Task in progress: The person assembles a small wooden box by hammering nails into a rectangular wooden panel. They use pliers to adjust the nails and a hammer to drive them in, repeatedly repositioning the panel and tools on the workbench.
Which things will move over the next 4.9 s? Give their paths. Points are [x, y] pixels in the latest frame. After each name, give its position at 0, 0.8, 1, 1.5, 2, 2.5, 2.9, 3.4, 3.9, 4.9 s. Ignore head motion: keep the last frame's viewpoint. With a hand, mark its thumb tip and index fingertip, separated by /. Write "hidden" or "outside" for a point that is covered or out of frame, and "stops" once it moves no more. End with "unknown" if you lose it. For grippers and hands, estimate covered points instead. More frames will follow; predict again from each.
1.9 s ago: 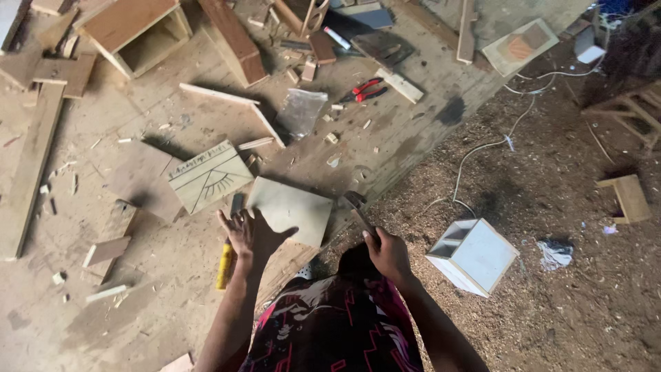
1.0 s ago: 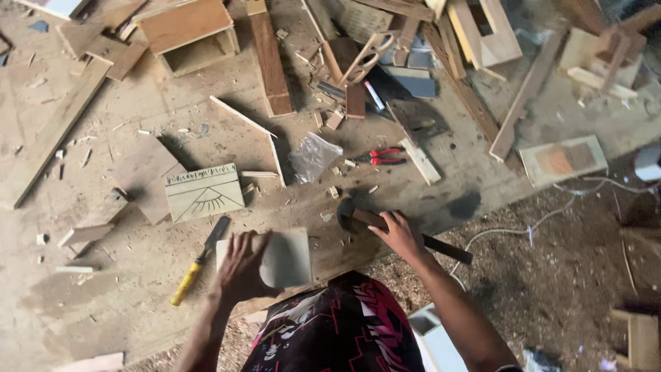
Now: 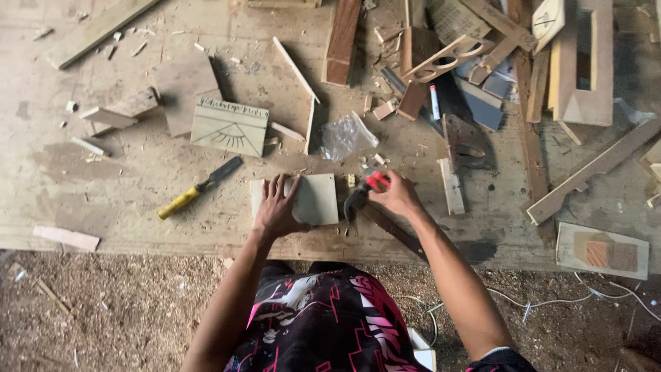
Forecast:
red-handled pliers: [377, 182] [356, 182] [351, 178] [351, 175] [349, 170] [347, 171] [346, 172] [349, 166] [350, 163] [368, 155]
right hand: [369, 196]/[383, 180] [349, 196]/[364, 180] [351, 197]/[357, 168] [360, 186]/[345, 160] [362, 183]/[353, 174] [366, 174]/[369, 175] [359, 181]/[359, 169] [344, 173]/[340, 150] [345, 171]/[356, 153] [360, 161]/[365, 153]

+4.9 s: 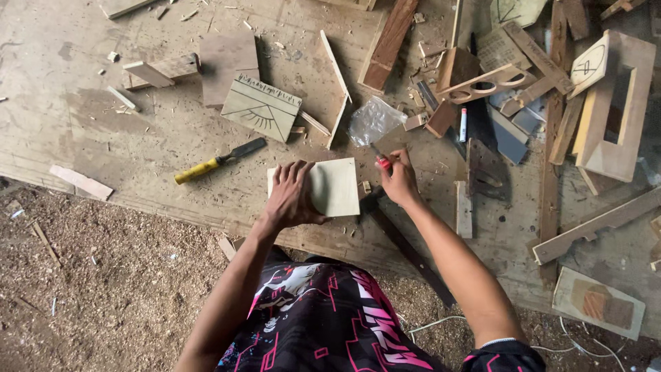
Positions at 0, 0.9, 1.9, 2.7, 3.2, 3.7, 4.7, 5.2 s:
pale rectangular wooden panel: [314, 190] [328, 191] [320, 200] [317, 198] [316, 199] [313, 201] [305, 208] [310, 206]
red-handled pliers: [383, 162] [375, 175] [380, 166] [378, 165] [370, 177] [367, 182] [357, 179] [362, 170]
left hand: [326, 224]/[308, 161] [328, 205]/[328, 176] [295, 174]/[326, 179] [286, 173]/[318, 177] [286, 175]/[315, 179] [284, 179]/[314, 182] [278, 182]/[309, 186] [281, 183]/[313, 184]
right hand: [377, 166]/[383, 159] [366, 176]/[360, 175] [387, 165]/[391, 149] [376, 167]/[389, 164] [378, 181]/[370, 175] [374, 186]/[367, 184] [353, 209]/[365, 175] [371, 185]/[376, 141]

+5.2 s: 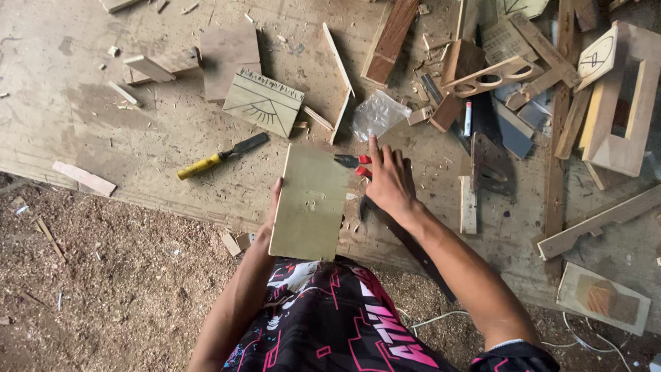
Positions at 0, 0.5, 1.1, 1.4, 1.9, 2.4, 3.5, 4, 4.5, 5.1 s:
pale rectangular wooden panel: [309, 203] [320, 202] [331, 208] [331, 199] [323, 199] [329, 204] [331, 204] [319, 188] [289, 180] [199, 217]
red-handled pliers: [362, 165] [371, 158] [370, 175] [374, 170] [390, 164] [399, 167] [384, 172] [376, 169] [344, 164] [227, 170]
left hand: [279, 180]/[312, 180] [287, 176]/[324, 175] [299, 182]/[330, 184] [302, 178]/[329, 178] [292, 175]/[320, 174] [300, 176]/[336, 176] [311, 171]/[346, 178] [297, 165]/[330, 172] [280, 181]/[288, 179] [176, 219]/[192, 214]
right hand: [371, 181]/[376, 136] [376, 164]/[379, 141] [373, 175]/[373, 170] [374, 173]/[377, 170] [383, 168]/[391, 167] [390, 171]/[394, 159] [388, 170]/[392, 166] [370, 175]/[377, 172] [334, 167]/[333, 162] [226, 172]/[220, 158]

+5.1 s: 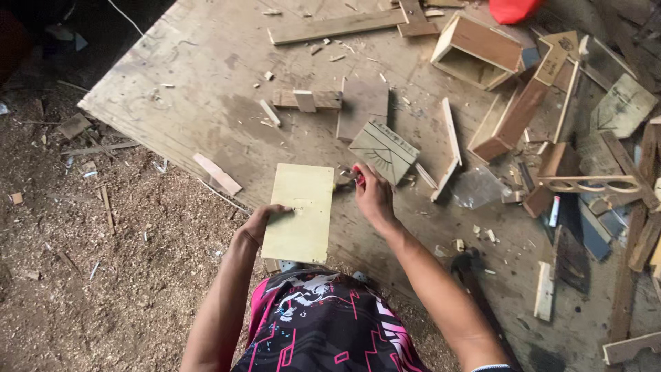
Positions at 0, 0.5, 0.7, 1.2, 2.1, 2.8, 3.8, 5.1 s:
pale rectangular wooden panel: [299, 213] [270, 209] [270, 208] [267, 207] stops
red-handled pliers: [358, 178] [316, 165] [311, 166] [309, 163] [310, 165] [310, 176] [298, 175] [301, 178]
left hand: [280, 209]/[292, 209] [255, 206]/[264, 204] [255, 205]/[262, 203] [254, 205]/[259, 204] [256, 205]/[261, 203] [255, 207]/[262, 204] [253, 210]/[259, 207] [253, 214]/[259, 208]
right hand: [357, 179]/[356, 166] [322, 171]/[317, 150] [315, 171]/[311, 152] [323, 162]/[311, 147] [313, 167]/[301, 151] [315, 188]/[315, 172] [301, 189]/[307, 184] [308, 208]/[303, 182]

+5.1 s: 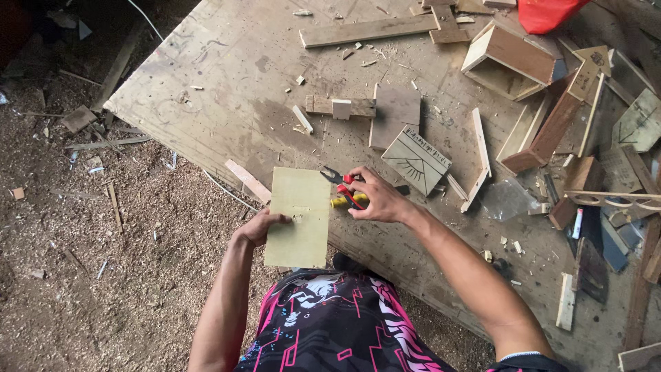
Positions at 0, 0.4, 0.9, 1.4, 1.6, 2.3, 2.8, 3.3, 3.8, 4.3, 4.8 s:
pale rectangular wooden panel: [299, 217] [300, 217] [301, 217] [303, 219] [302, 220] [302, 220] [298, 225] [293, 234] [290, 234] [293, 230] [305, 192]
red-handled pliers: [345, 186] [343, 186] [344, 182] [345, 184] [346, 184] [348, 185] [345, 202] [348, 218] [349, 216] [356, 211] [379, 185]
left hand: [286, 220]/[290, 213] [287, 217]/[290, 213] [288, 221]/[292, 212] [288, 223]/[296, 213] [289, 222]/[295, 213] [289, 223]/[297, 211] [285, 227]/[294, 215] [279, 234]/[292, 221] [274, 232]/[291, 219] [279, 229]/[293, 215] [304, 203]/[306, 195]
right hand: [352, 216]/[346, 190] [352, 209]/[345, 178] [355, 203]/[347, 179] [355, 210]/[348, 179] [358, 212]/[350, 178] [351, 191]/[350, 178] [350, 199]/[346, 203] [350, 215]/[345, 221] [349, 214]/[350, 227] [351, 209]/[353, 218] [376, 187]/[369, 193]

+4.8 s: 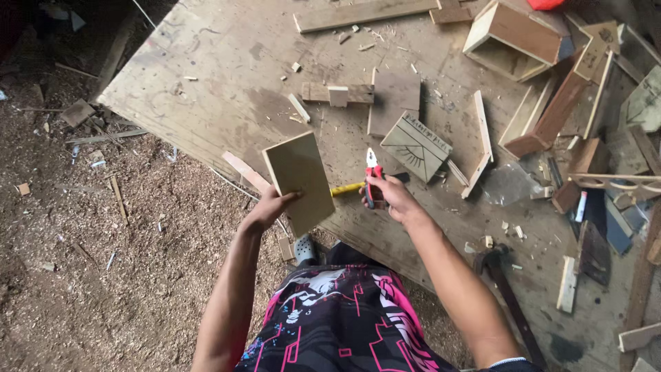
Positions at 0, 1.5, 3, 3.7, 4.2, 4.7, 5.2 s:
pale rectangular wooden panel: [299, 184] [314, 171] [355, 182] [367, 186] [334, 177] [268, 142] [239, 139]
red-handled pliers: [374, 176] [395, 224] stops
left hand: [298, 195]/[301, 187] [314, 202]/[321, 149] [344, 208]/[371, 168] [357, 215]/[383, 172] [330, 208]/[344, 161] [263, 172]/[274, 129] [256, 127]/[265, 118]
right hand: [371, 178]/[365, 184] [355, 177]/[364, 171] [391, 178]/[395, 183] [408, 178]/[410, 186] [370, 164]/[373, 167] [333, 168]/[336, 170] [322, 196]/[325, 197]

